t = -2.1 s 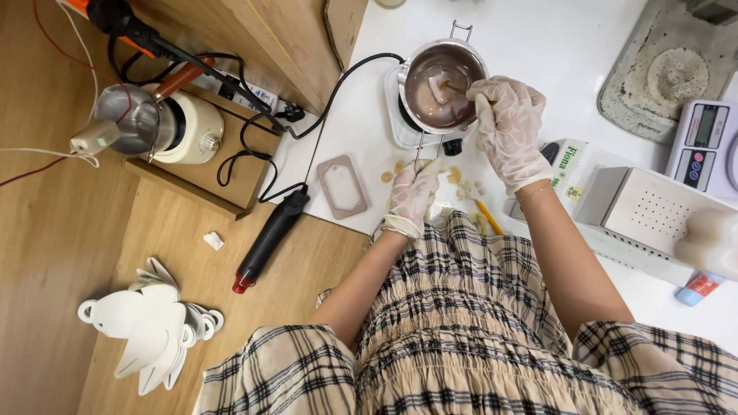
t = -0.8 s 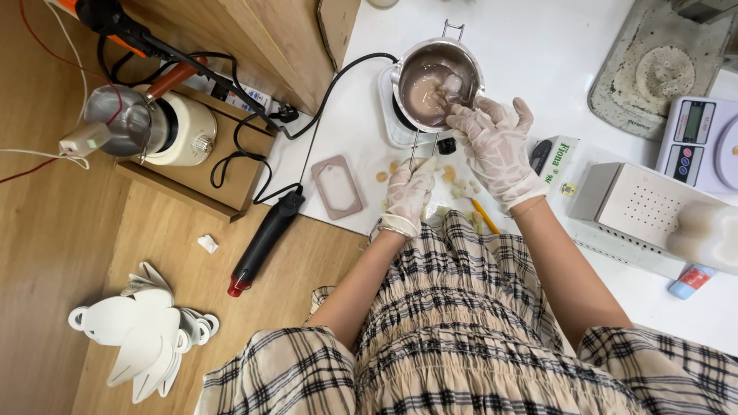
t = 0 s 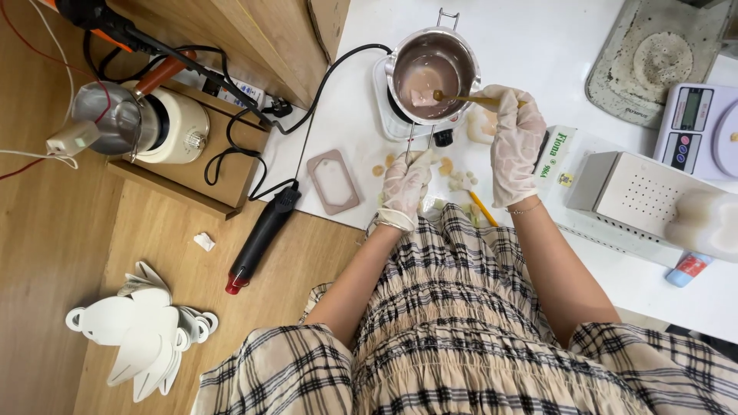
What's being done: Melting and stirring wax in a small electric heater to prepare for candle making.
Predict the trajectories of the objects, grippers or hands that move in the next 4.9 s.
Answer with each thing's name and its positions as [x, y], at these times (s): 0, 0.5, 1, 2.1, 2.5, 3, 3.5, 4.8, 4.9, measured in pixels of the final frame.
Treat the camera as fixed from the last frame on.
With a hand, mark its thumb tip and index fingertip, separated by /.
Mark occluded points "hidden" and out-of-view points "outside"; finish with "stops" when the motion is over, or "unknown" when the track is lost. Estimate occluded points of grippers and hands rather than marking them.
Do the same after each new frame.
gold long-handled spoon: [468, 99] [462, 100] [471, 94] [478, 85] [473, 85] [473, 81] [477, 86] [478, 101] [478, 102]
left hand: [425, 164]/[427, 155] [425, 165]/[428, 155] [424, 166]/[427, 153] [425, 165]/[429, 157] [430, 157]/[433, 161] [427, 157]/[432, 161] [429, 155]/[398, 143] [469, 51]/[466, 51] [463, 50]/[464, 51]
right hand: [505, 93]/[491, 95] [488, 90]/[477, 93] [498, 83]/[485, 86] [500, 74]/[490, 78] [490, 84]/[479, 84] [490, 96]/[487, 85] [490, 111]/[483, 93] [496, 136]/[483, 108] [497, 136]/[483, 108]

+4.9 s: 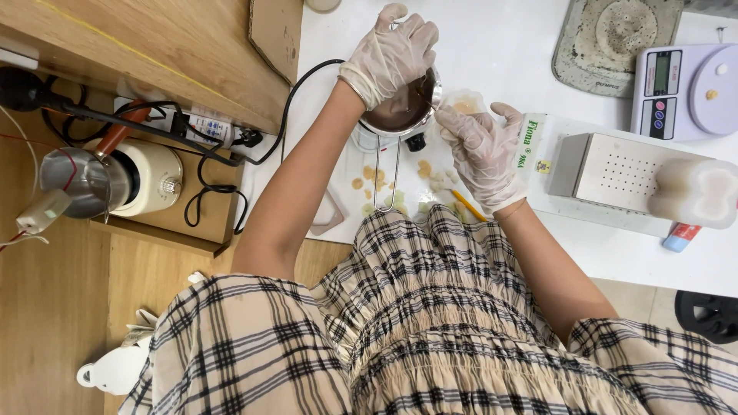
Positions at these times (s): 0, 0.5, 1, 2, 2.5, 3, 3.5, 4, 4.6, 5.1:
gold long-handled spoon: [434, 107] [436, 108] [441, 93] [533, 112] outside outside outside outside outside outside
left hand: [416, 56]/[417, 57] [411, 58]/[409, 62] [370, 66]/[364, 66] outside unknown
right hand: [460, 137]/[439, 114] [457, 130]/[446, 113] [457, 93]/[449, 90] [586, 125]/[556, 113] outside outside outside outside outside outside

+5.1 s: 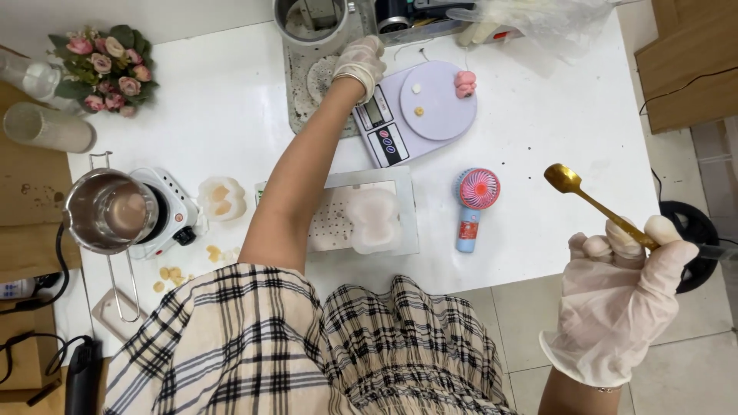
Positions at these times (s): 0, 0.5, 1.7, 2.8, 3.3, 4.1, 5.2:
gold long-handled spoon: [602, 207] [466, 216] [89, 262] [98, 267] [94, 244] [111, 262] [104, 246]
steel melting pot with wire handle: [108, 211] [108, 211] [125, 227] [122, 230] stops
left hand: [381, 67]/[380, 51] [321, 198]/[299, 215] [156, 299]/[166, 282] [157, 292]/[173, 292] stops
right hand: [687, 257]/[644, 244] [542, 266]/[507, 256] [104, 264]/[90, 258] [108, 266]/[102, 257] [113, 252]/[101, 243] [119, 260]/[116, 253] [115, 251]/[107, 243]

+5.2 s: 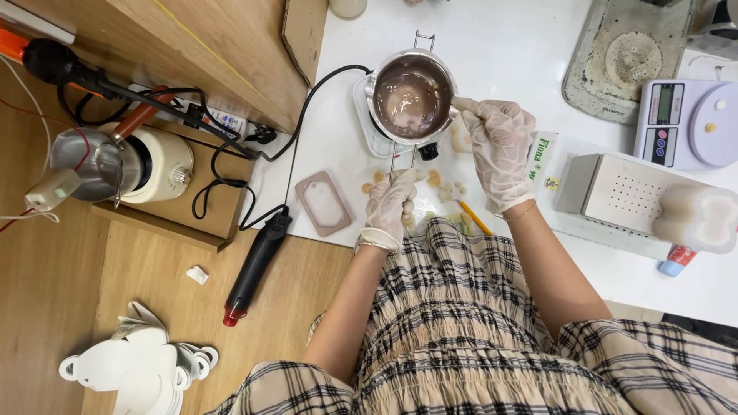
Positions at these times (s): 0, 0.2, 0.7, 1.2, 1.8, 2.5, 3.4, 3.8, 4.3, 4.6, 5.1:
gold long-handled spoon: [450, 105] [439, 120] [440, 96] [434, 123] [428, 129] [443, 106] [441, 110] [446, 112] [433, 120] stops
steel melting pot with wire handle: [412, 97] [411, 97] [411, 97] [413, 98] [415, 98] [415, 99] [415, 98] [417, 97] [416, 91] [422, 96] [434, 110]
left hand: [411, 174]/[418, 176] [411, 174]/[419, 176] [411, 174]/[417, 177] [412, 176]/[420, 177] [414, 176]/[423, 178] [415, 177]/[422, 179] [412, 182]/[420, 178] [413, 179]/[418, 178] [417, 170]/[420, 174] [425, 172]/[422, 174] [437, 176]/[426, 174]
right hand: [462, 114]/[456, 103] [453, 120]/[450, 114] [451, 111]/[447, 101] [446, 125]/[440, 124] [452, 118]/[446, 119] [462, 118]/[455, 114] [465, 125]/[456, 118] [459, 133]/[450, 121] [463, 168]/[468, 144] [491, 227]/[481, 214] [544, 306]/[531, 302]

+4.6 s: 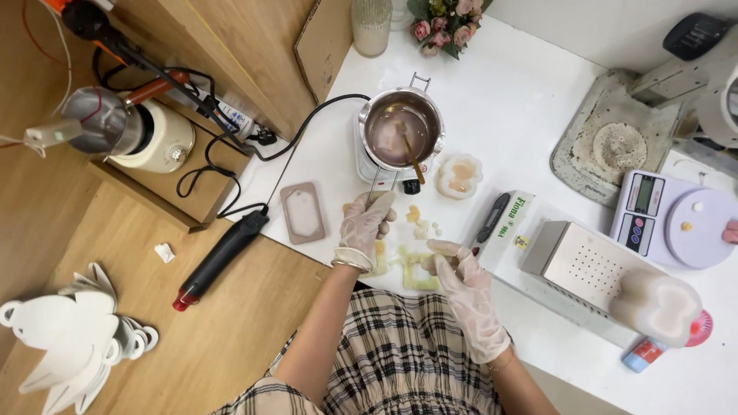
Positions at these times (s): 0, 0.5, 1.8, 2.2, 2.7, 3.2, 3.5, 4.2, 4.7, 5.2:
gold long-handled spoon: [412, 154] [412, 154] [425, 136] [439, 138] [431, 151] [409, 153] [436, 162] [415, 153] [436, 157] [438, 158]
steel melting pot with wire handle: [401, 129] [409, 143] [404, 131] [409, 134] stops
right hand: [439, 261]/[433, 247] [475, 351]/[465, 346] [431, 141]/[435, 135] [450, 138]/[440, 133] [439, 156]/[433, 150] [421, 167]/[413, 157] [441, 163]/[435, 159] [425, 166]/[419, 156] [439, 166]/[433, 156] [444, 166]/[437, 157]

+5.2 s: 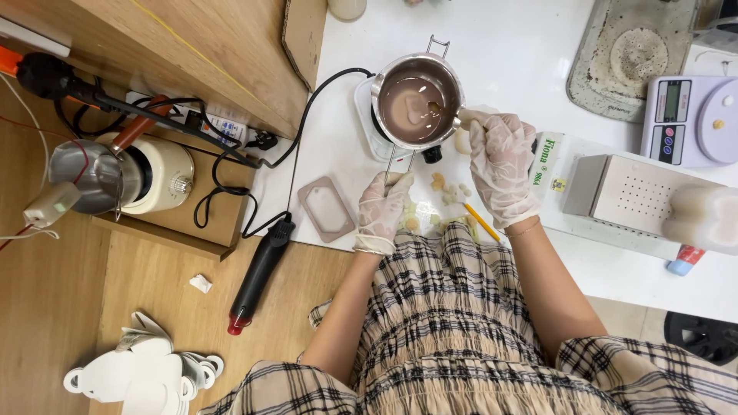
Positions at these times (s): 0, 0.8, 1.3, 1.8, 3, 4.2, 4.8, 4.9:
gold long-handled spoon: [457, 115] [446, 117] [434, 111] [437, 101] [452, 126] [436, 127] [453, 110] [458, 108]
right hand: [471, 125]/[461, 117] [463, 122]/[455, 114] [451, 122]/[445, 111] [444, 119]/[436, 103] [476, 132]/[463, 128] [460, 131]/[447, 127] [469, 126]/[461, 113] [472, 125]/[463, 111]

